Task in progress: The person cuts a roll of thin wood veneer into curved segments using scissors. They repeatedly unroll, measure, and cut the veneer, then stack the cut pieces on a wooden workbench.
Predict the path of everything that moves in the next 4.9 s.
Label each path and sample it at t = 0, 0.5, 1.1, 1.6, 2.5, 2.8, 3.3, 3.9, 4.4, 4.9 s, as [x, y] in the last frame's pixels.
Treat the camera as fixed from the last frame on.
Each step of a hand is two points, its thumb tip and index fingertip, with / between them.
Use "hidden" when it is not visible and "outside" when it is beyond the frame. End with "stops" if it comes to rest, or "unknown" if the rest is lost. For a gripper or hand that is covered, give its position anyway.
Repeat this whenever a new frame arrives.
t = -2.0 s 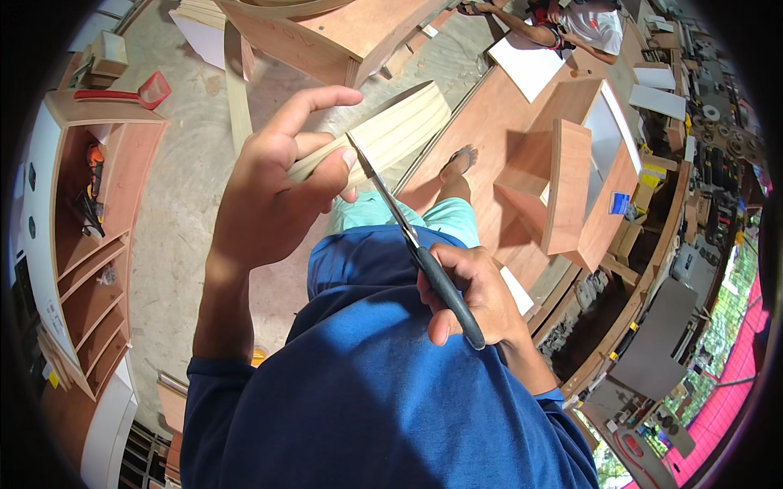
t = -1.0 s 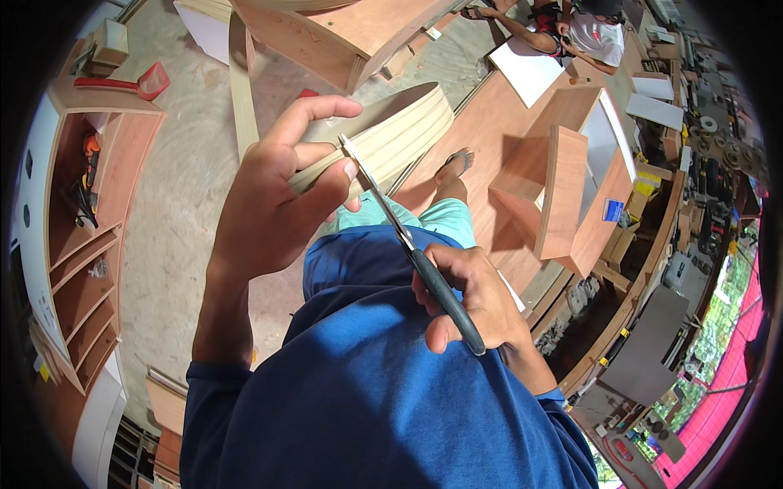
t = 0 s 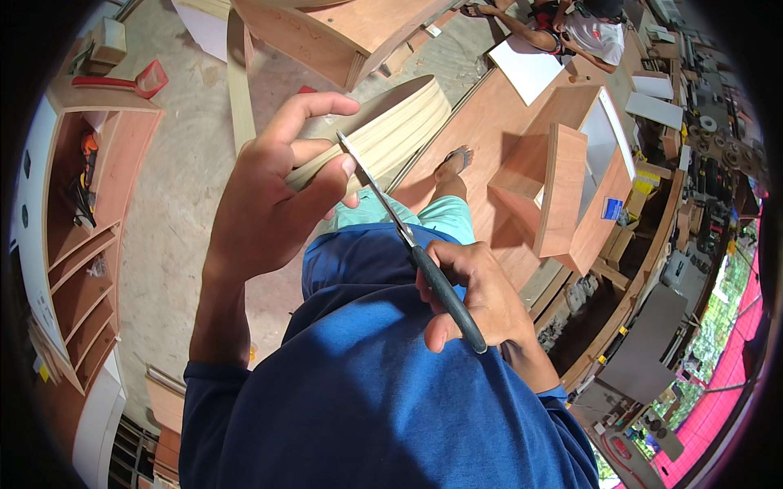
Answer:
black-handled scissors: [410, 242] [411, 242] [413, 242] [406, 238] [412, 242] [413, 240] [469, 250] [556, 120] [582, 151] [565, 125]
bunch of wood veneer strips: [391, 128] [396, 126] [399, 124] [388, 124] [389, 120] [393, 122] [369, 124] [450, 138] [491, 130] [494, 163]
left hand: [346, 161]/[354, 128] [346, 165]/[355, 143] [347, 160]/[351, 130] [345, 162]/[344, 117] [334, 191]/[369, 157] [337, 197]/[364, 158] [313, 183]/[352, 150] [369, 87]/[375, 43] [507, 119]/[504, 74] [506, 173]/[516, 86]
right hand: [417, 352]/[452, 294] [405, 325]/[440, 293] [404, 317]/[439, 291] [399, 311]/[442, 289] [405, 308]/[443, 292] [407, 306]/[450, 291] [466, 314]/[487, 293] [467, 172]/[497, 162] [491, 180]/[518, 170] [482, 190]/[501, 175]

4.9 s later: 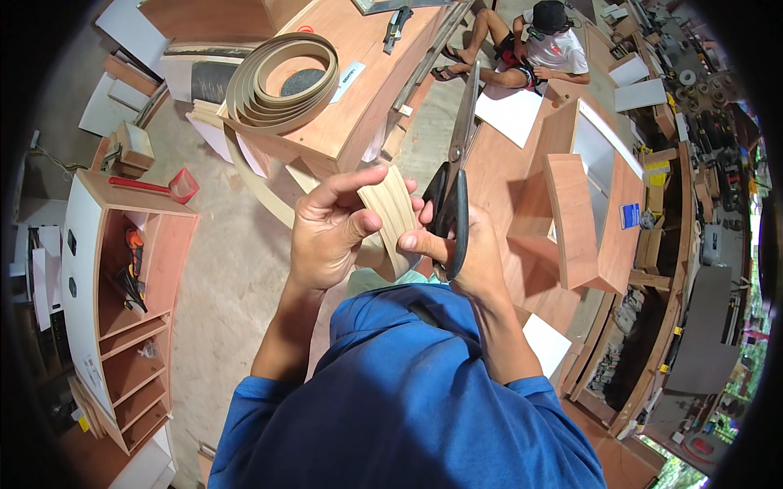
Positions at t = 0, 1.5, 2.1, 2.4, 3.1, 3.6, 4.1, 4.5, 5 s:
black-handled scissors: [455, 165] [309, 241] [239, 322] [185, 348] [396, 274] [540, 217] [575, 255] [583, 198] [549, 202]
coiled roll of wood veneer: [284, 82] [284, 82] [285, 78] [276, 78] [528, 165] [597, 243] [599, 233] [595, 226] [580, 229]
bunch of wood veneer strips: [391, 218] [313, 289] [300, 310] [257, 344] [334, 287] [567, 284] [562, 299] [566, 176] [544, 115]
left hand: [371, 222]/[381, 163] [282, 236]/[287, 212] [214, 307]/[202, 289] [154, 345]/[155, 320] [179, 263]/[188, 247] [548, 190]/[542, 191] [577, 227]/[563, 228] [585, 191]/[574, 182] [552, 206]/[541, 200]
right hand: [397, 238]/[423, 223] [336, 276]/[346, 254] [307, 114]/[298, 93] [296, 116]/[294, 109] [558, 267]/[553, 250] [590, 271]/[590, 257] [587, 251]/[587, 243] [597, 258]/[594, 251] [589, 247]/[588, 247]

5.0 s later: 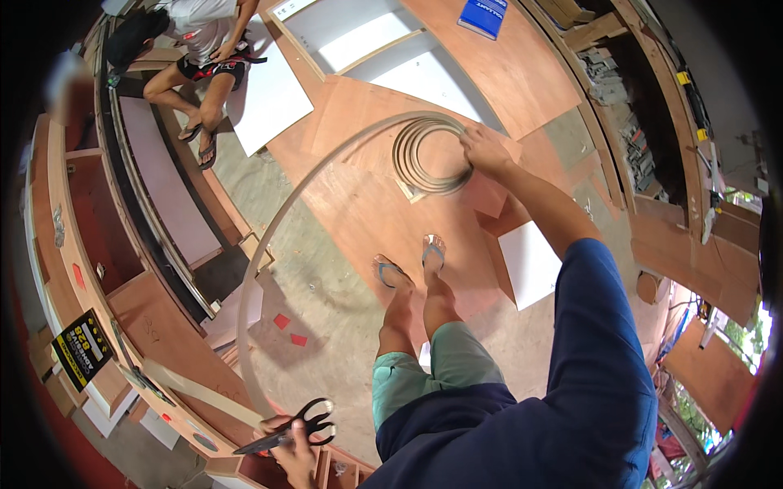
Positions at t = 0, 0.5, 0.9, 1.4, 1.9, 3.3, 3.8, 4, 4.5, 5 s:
black-handled scissors: [288, 434] [326, 386] [371, 315] [384, 211] [383, 203] [411, 258] [474, 233] [483, 225] [492, 156] [495, 163]
bunch of wood veneer strips: [202, 394] [258, 329] [308, 350] [379, 278] [372, 248] [440, 267] [457, 265] [472, 256] [454, 247] [464, 247]
left hand: [296, 422]/[288, 421] [339, 378]/[330, 372] [384, 308]/[374, 302] [388, 203]/[381, 205] [379, 192]/[378, 196] [413, 248]/[403, 251] [479, 226]/[471, 224] [487, 224]/[477, 223] [444, 226]/[442, 222] [478, 218]/[478, 216]
right hand: [469, 153]/[468, 153] [477, 385]/[488, 381] [539, 387]/[546, 388] [490, 204]/[477, 165] [486, 202]/[480, 158] [487, 192]/[488, 178] [495, 234]/[489, 221] [503, 224]/[498, 210] [499, 167]/[506, 156] [494, 218]/[483, 205]

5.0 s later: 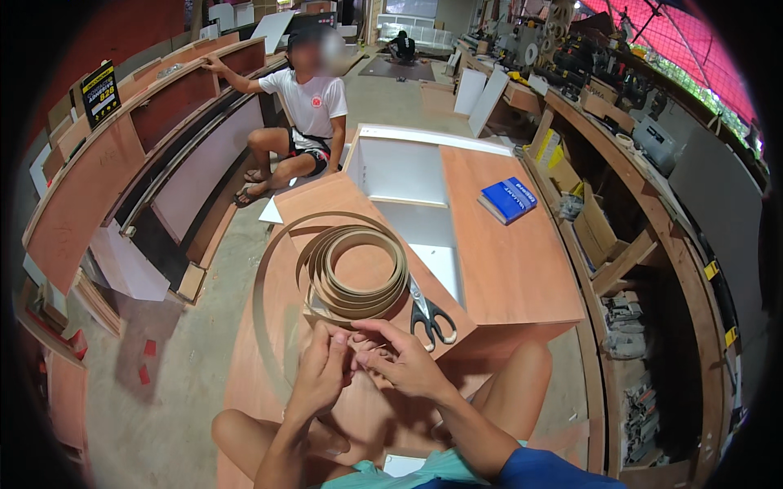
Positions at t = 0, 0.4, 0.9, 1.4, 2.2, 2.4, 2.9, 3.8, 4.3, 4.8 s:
bunch of wood veneer strips: [296, 355] [295, 361] hidden hidden [317, 306] [300, 294] [271, 308] [277, 308] [343, 348] [390, 370]
gray-handled hammer: hidden hidden hidden [739, 379] [749, 352] [751, 346] [487, 191] [332, 192] [347, 225] hidden
left hand: [343, 333]/[348, 339] [365, 352]/[361, 347] [355, 400]/[358, 397] [394, 382]/[386, 377] [343, 328]/[342, 336] [322, 314]/[325, 322] [288, 331]/[291, 338] [287, 334]/[287, 333] [344, 378]/[353, 358] [377, 395]/[378, 378]
right hand: [367, 353]/[363, 326] [366, 367]/[358, 334] [362, 379]/[357, 363] [593, 360]/[592, 356] [728, 353]/[723, 352] [734, 330]/[727, 335] [513, 156]/[495, 173] [363, 199]/[367, 187] [353, 339]/[342, 304] [402, 353]/[400, 327]

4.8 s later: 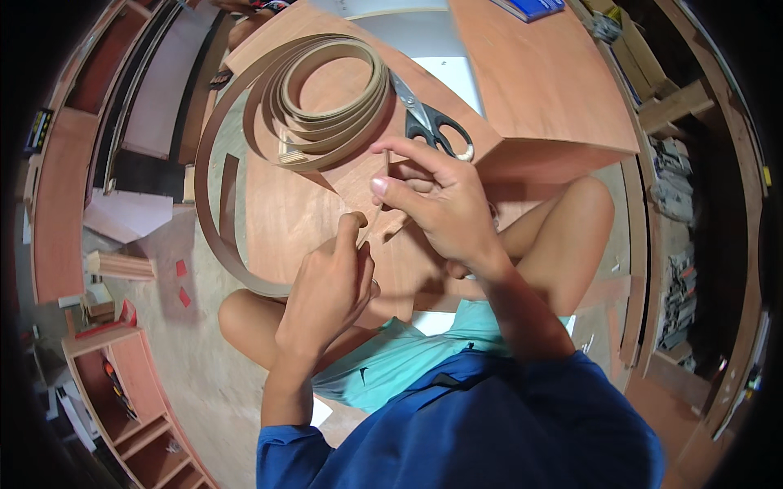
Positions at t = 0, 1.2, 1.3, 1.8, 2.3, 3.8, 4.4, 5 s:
bunch of wood veneer strips: [373, 214] [302, 304] [310, 293] [303, 270] [289, 224] [277, 206] [295, 228] [305, 222]
left hand: [365, 252]/[362, 227] [186, 263]/[199, 267] [181, 248]/[194, 245] [159, 199]/[161, 188] [158, 191]/[158, 191] [175, 181]/[176, 164] [170, 199]/[179, 194] [171, 194]/[178, 195]
right hand: [379, 187]/[376, 149] [463, 214]/[455, 196] [469, 218]/[461, 201] [498, 197]/[491, 182] [524, 162]/[521, 152] [514, 188]/[508, 182] [517, 198]/[514, 190] [539, 189]/[536, 183]

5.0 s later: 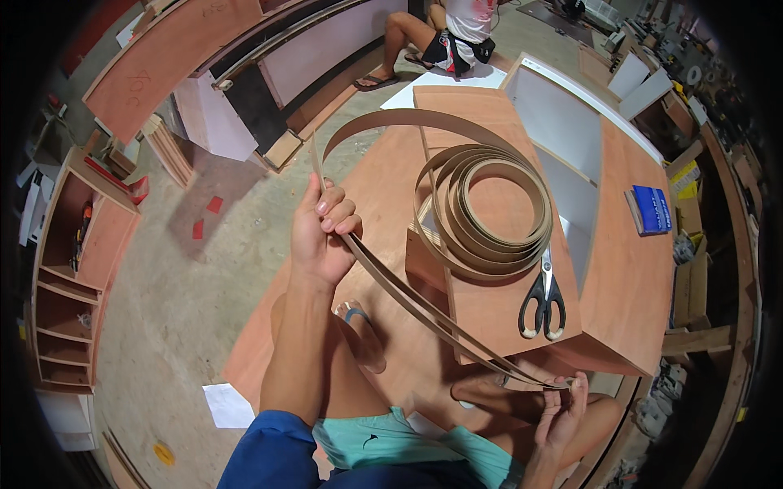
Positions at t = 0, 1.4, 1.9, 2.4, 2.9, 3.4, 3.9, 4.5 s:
bunch of wood veneer strips: [422, 312] [439, 299] [441, 276] [446, 291] [451, 290] [453, 283] [483, 353] [475, 355]
left hand: [309, 175]/[322, 187] [307, 183]/[317, 195] [351, 204]/[339, 179] [325, 195]/[320, 194] [325, 193]/[326, 197] [327, 182]/[333, 185] [276, 170]/[266, 178] [296, 175]/[285, 181]
right hand: [582, 381]/[580, 373] [595, 374]/[595, 371] [597, 364]/[594, 366] [592, 375]/[589, 377] [593, 393]/[599, 393] [602, 391]/[606, 395] [588, 409]/[605, 399] [597, 403]/[617, 389]

